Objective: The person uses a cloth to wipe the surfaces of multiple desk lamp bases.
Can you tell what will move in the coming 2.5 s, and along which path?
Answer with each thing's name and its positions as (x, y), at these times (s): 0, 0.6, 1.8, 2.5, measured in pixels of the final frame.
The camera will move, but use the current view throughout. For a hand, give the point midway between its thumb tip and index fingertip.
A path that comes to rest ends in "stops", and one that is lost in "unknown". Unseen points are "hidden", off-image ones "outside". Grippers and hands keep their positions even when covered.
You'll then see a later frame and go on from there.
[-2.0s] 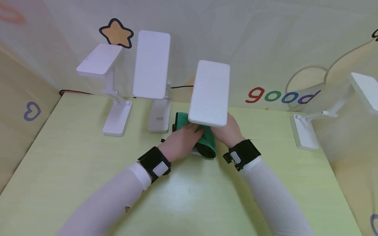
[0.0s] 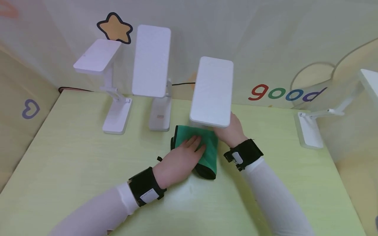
green cloth with black trim: (198, 148) (201, 135) (200, 159) (200, 153)
white folding desk lamp: (212, 104) (212, 104) (205, 84) (206, 82)
left hand: (201, 148) (203, 133) (201, 153) (199, 149)
right hand: (211, 114) (212, 113) (201, 101) (206, 99)

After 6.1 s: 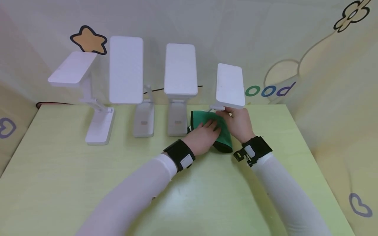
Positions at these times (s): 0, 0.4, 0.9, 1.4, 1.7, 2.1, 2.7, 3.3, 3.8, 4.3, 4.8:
green cloth with black trim: (213, 129) (210, 143) (213, 129) (211, 138) (212, 128) (211, 142) (211, 131) (212, 137) (212, 135) (212, 130) (212, 141)
left hand: (216, 133) (211, 145) (215, 132) (212, 141) (214, 133) (211, 144) (213, 134) (213, 139) (214, 137) (214, 133) (213, 143)

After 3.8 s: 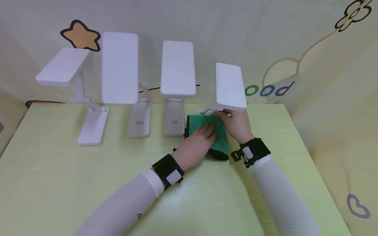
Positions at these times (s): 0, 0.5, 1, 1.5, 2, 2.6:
green cloth with black trim: (210, 135) (210, 130) (210, 142) (211, 149) (211, 155) hidden
white folding desk lamp: (225, 99) (225, 98) (225, 99) (226, 95) (225, 85) (223, 82)
left hand: (212, 137) (212, 134) (211, 144) (210, 146) (206, 148) unknown
right hand: (216, 110) (216, 111) (215, 111) (215, 108) (215, 101) unknown

